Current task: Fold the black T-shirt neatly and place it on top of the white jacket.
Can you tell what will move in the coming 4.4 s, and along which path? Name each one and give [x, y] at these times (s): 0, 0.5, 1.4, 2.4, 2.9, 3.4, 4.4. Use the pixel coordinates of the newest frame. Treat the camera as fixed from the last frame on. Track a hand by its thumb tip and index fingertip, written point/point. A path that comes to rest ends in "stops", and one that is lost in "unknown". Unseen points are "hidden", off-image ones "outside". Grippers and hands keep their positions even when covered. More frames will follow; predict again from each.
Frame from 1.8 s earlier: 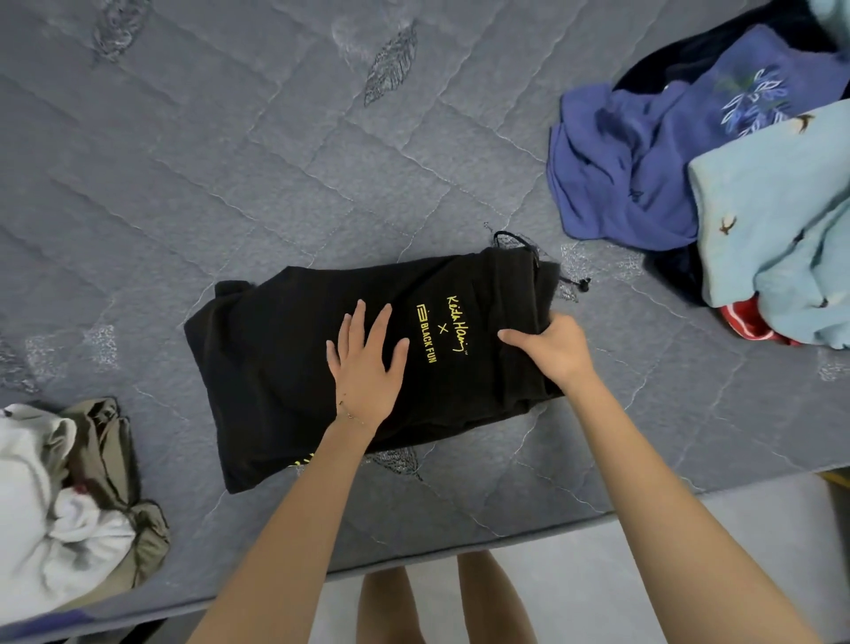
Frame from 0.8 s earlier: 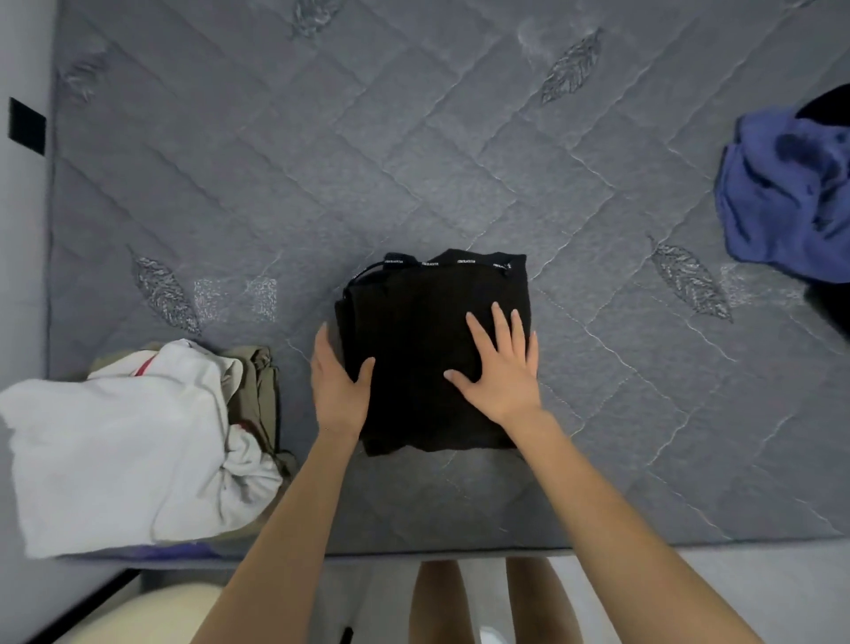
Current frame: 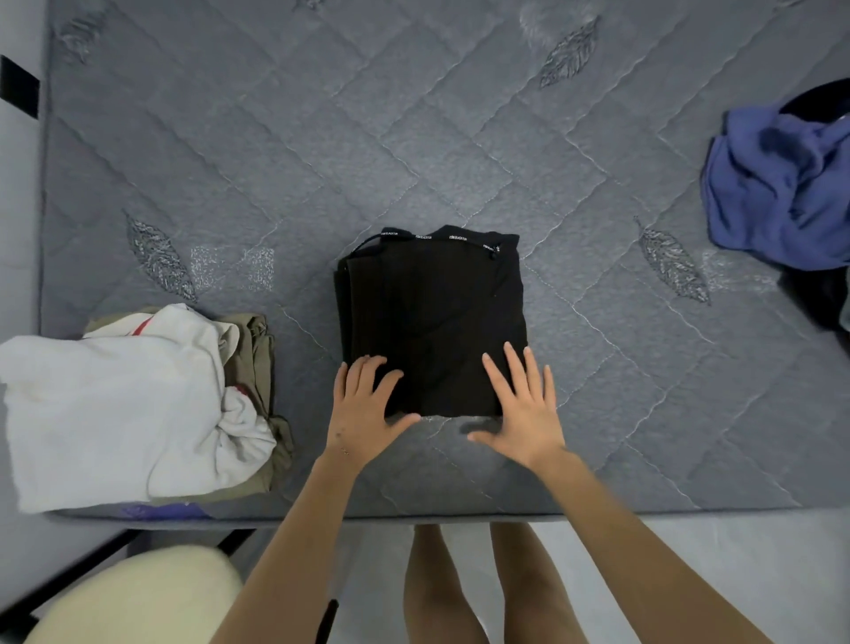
black T-shirt with yellow print: [432, 324] [432, 314] [441, 276] [429, 290] [430, 321] [313, 304] [209, 388]
left hand: [417, 412]/[396, 375] [379, 415]/[396, 373] [387, 240]/[388, 218] [371, 242]/[326, 241] [354, 280]/[348, 281] [54, 301]/[100, 303] outside/[15, 411]
right hand: [468, 433]/[488, 354] [503, 403]/[483, 349] [489, 225]/[504, 223] [464, 241]/[519, 217] [472, 276]/[470, 271] [280, 261]/[302, 247] [137, 388]/[200, 373]

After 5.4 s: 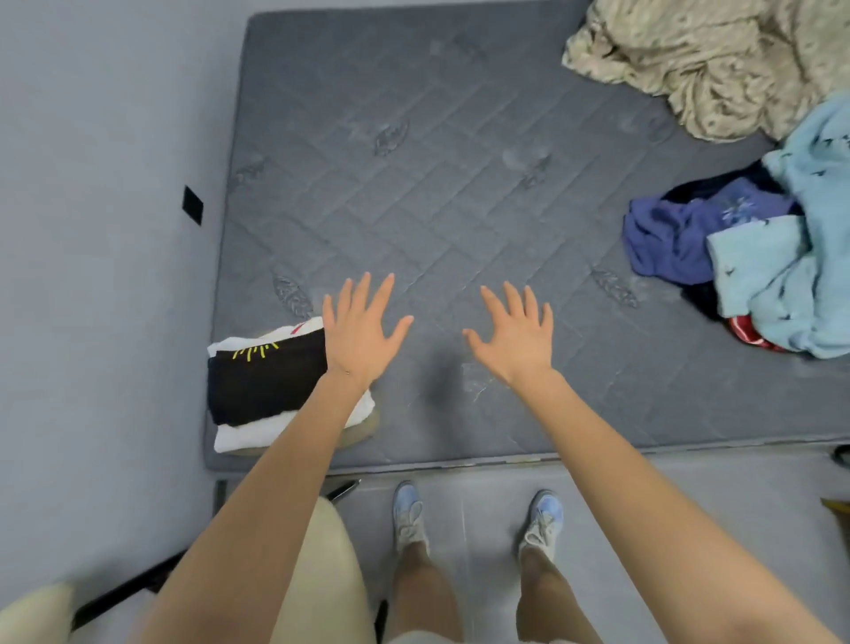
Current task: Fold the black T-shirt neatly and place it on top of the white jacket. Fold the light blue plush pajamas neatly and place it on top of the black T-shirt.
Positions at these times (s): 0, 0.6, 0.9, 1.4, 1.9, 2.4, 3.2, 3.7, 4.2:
light blue plush pajama top: [821, 232] [821, 232] [821, 232] [821, 232] [821, 232] [844, 232] [835, 170] [659, 175] [525, 236]
left hand: [407, 318]/[387, 277] [755, 272]/[730, 225] [833, 250]/[816, 203] outside outside outside outside outside outside/[596, 10]
right hand: [468, 327]/[487, 283] [828, 308]/outside outside outside outside outside outside outside [715, 24]/[758, 61]

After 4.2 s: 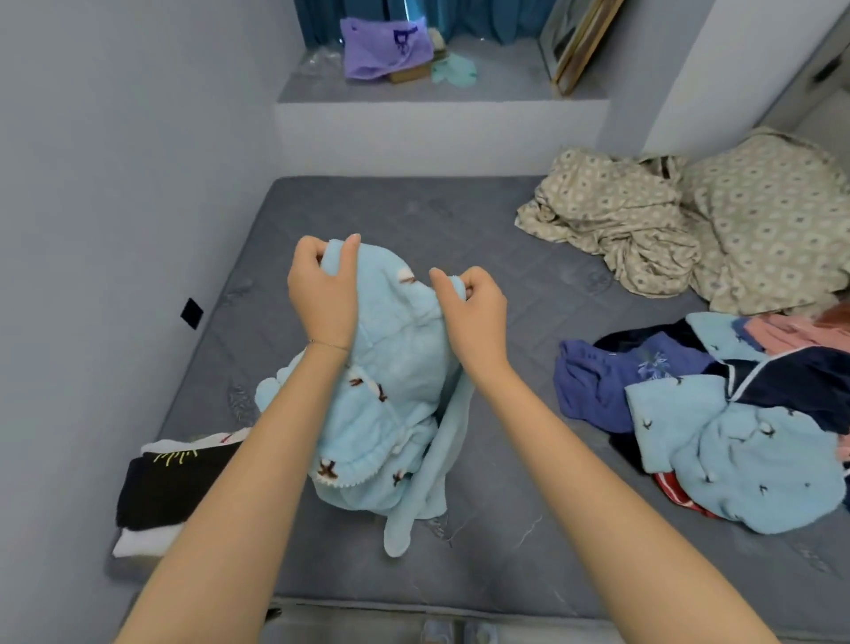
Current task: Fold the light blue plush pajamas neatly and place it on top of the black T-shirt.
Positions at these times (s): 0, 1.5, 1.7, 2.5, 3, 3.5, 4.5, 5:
light blue plush pajama top: [392, 385] [408, 417] [407, 418] [406, 404] [412, 396] [388, 375] [379, 364] [380, 368]
left hand: [353, 235]/[330, 267] [367, 377]/[369, 377] [374, 401]/[370, 411] [391, 352]/[392, 352] [407, 346]/[403, 340] [349, 281]/[340, 285] [326, 237]/[349, 259] [317, 260]/[325, 273]
right hand: [436, 272]/[464, 300] [436, 367]/[448, 359] [402, 390]/[411, 375] [425, 361]/[429, 368] [442, 322]/[444, 327] [396, 301]/[410, 314] [417, 268]/[408, 285] [411, 276]/[407, 286]

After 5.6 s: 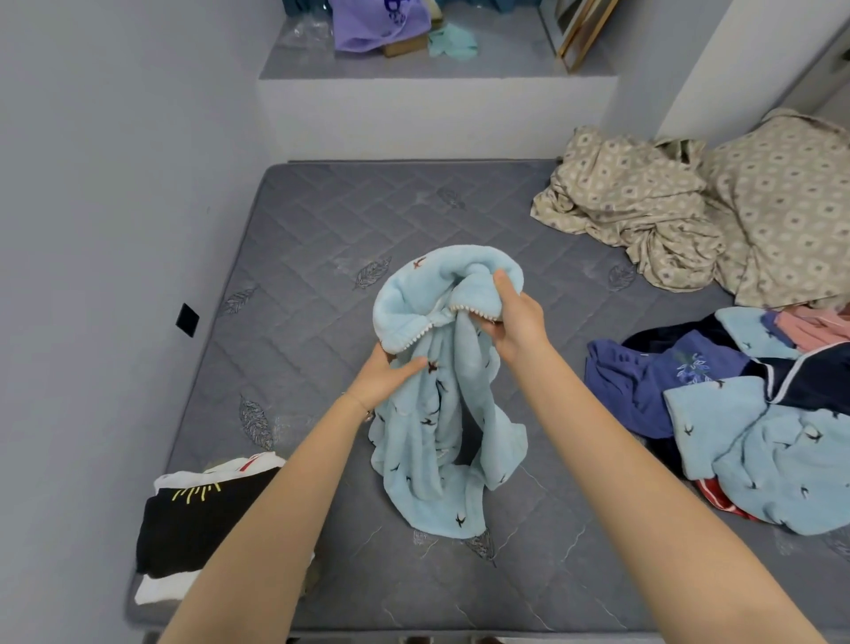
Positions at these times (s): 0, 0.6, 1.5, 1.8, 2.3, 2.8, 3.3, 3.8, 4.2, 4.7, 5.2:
light blue plush pajama top: [438, 388] [434, 382] [417, 344] [426, 358] [512, 496] [493, 526] [452, 479] [463, 476] [463, 476] [469, 461] [501, 435]
left hand: [431, 356]/[411, 329] [401, 296]/[408, 293] [356, 257]/[343, 289] [356, 264]/[340, 296] [456, 423]/[395, 482] [442, 382]/[407, 421] [415, 349]/[411, 351] [455, 367]/[447, 343] [515, 396]/[510, 377] [533, 416]/[532, 415] [584, 378]/[582, 380]
right hand: [495, 275]/[485, 284] [499, 297]/[487, 300] [495, 257]/[502, 286] [540, 262]/[545, 305] [790, 433]/[782, 464] [644, 381]/[650, 400] [512, 357]/[515, 355] [505, 370]/[527, 358] [550, 419]/[568, 406] [550, 454]/[556, 442] [628, 405]/[622, 405]

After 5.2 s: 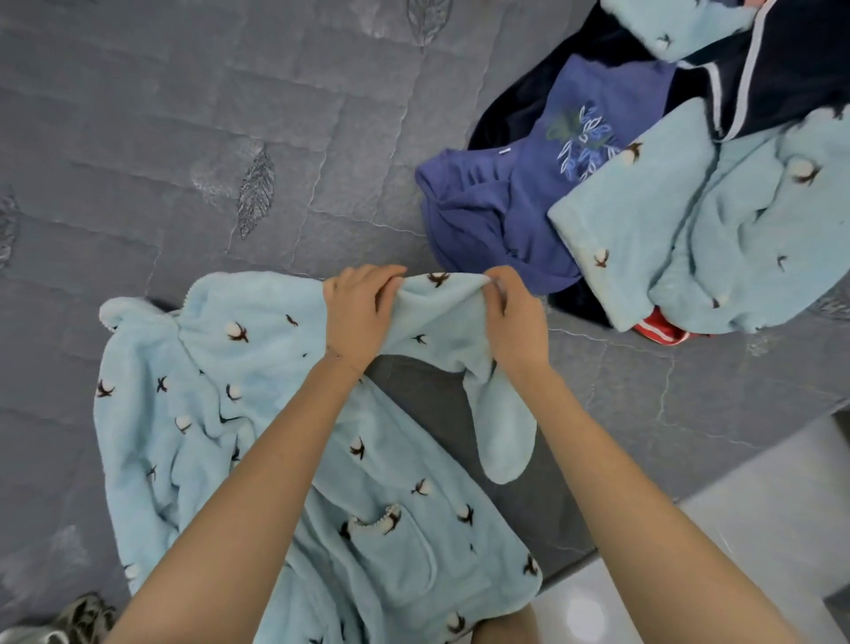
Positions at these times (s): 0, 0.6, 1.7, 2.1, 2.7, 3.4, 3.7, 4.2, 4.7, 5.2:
light blue plush pajama top: [292, 465] [303, 438] [315, 422] [307, 427] [280, 478] [273, 484] [268, 480] [269, 479] [265, 479] [274, 482]
left hand: [396, 275]/[403, 271] [412, 235]/[425, 230] [402, 230]/[417, 232] [477, 234]/[474, 232] [330, 314]/[318, 312] [114, 414]/[122, 416] [188, 403]/[187, 415] [151, 421]/[160, 420] [124, 433]/[142, 429] [78, 505]/[70, 492]
right hand: [490, 283]/[482, 285] [540, 312]/[551, 322] [618, 254]/[640, 270] [581, 202]/[615, 226] [390, 284]/[381, 257] [271, 397]/[274, 352] [261, 409]/[263, 365] [260, 411]/[270, 357] [264, 404]/[253, 378] [148, 470]/[161, 420]

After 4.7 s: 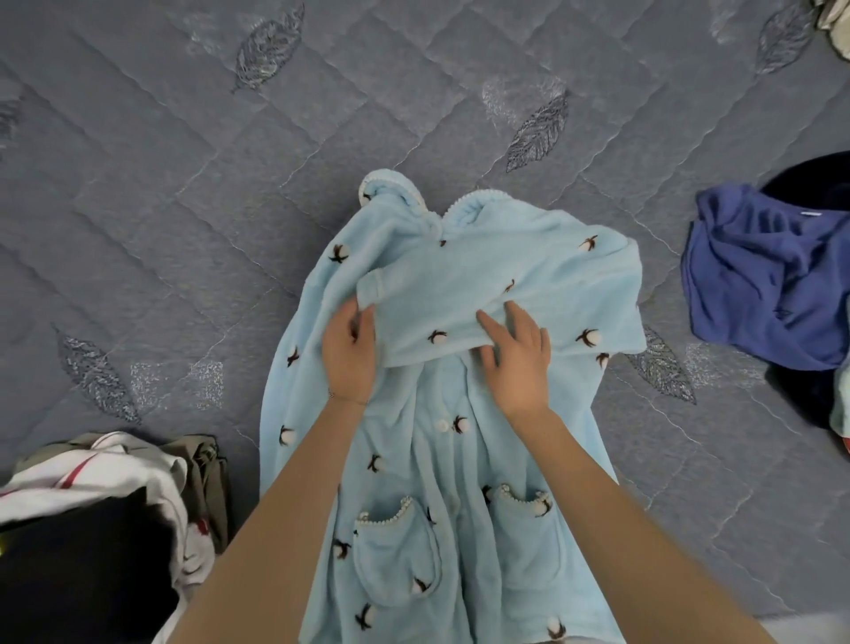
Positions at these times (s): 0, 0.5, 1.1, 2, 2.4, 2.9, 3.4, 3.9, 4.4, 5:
light blue plush pajama top: [445, 412] [435, 421] [418, 443] [376, 462] [350, 477] [321, 483] [384, 459] [450, 429] [470, 413] [475, 440]
left hand: [364, 306]/[374, 310] [272, 351]/[259, 334] [233, 396]/[245, 401] [164, 410]/[165, 421] [177, 451]/[184, 438] [20, 393]/[38, 400] [171, 325]/[199, 305] [386, 322]/[375, 282] [453, 336]/[440, 289] [444, 440]/[422, 393]
right hand: [488, 343]/[483, 311] [391, 355]/[400, 311] [308, 387]/[292, 331] [195, 381]/[159, 350] [166, 332]/[157, 328] [63, 393]/[82, 360] [184, 373]/[234, 285] [467, 257]/[472, 263] [573, 284]/[604, 240] [526, 429]/[559, 368]

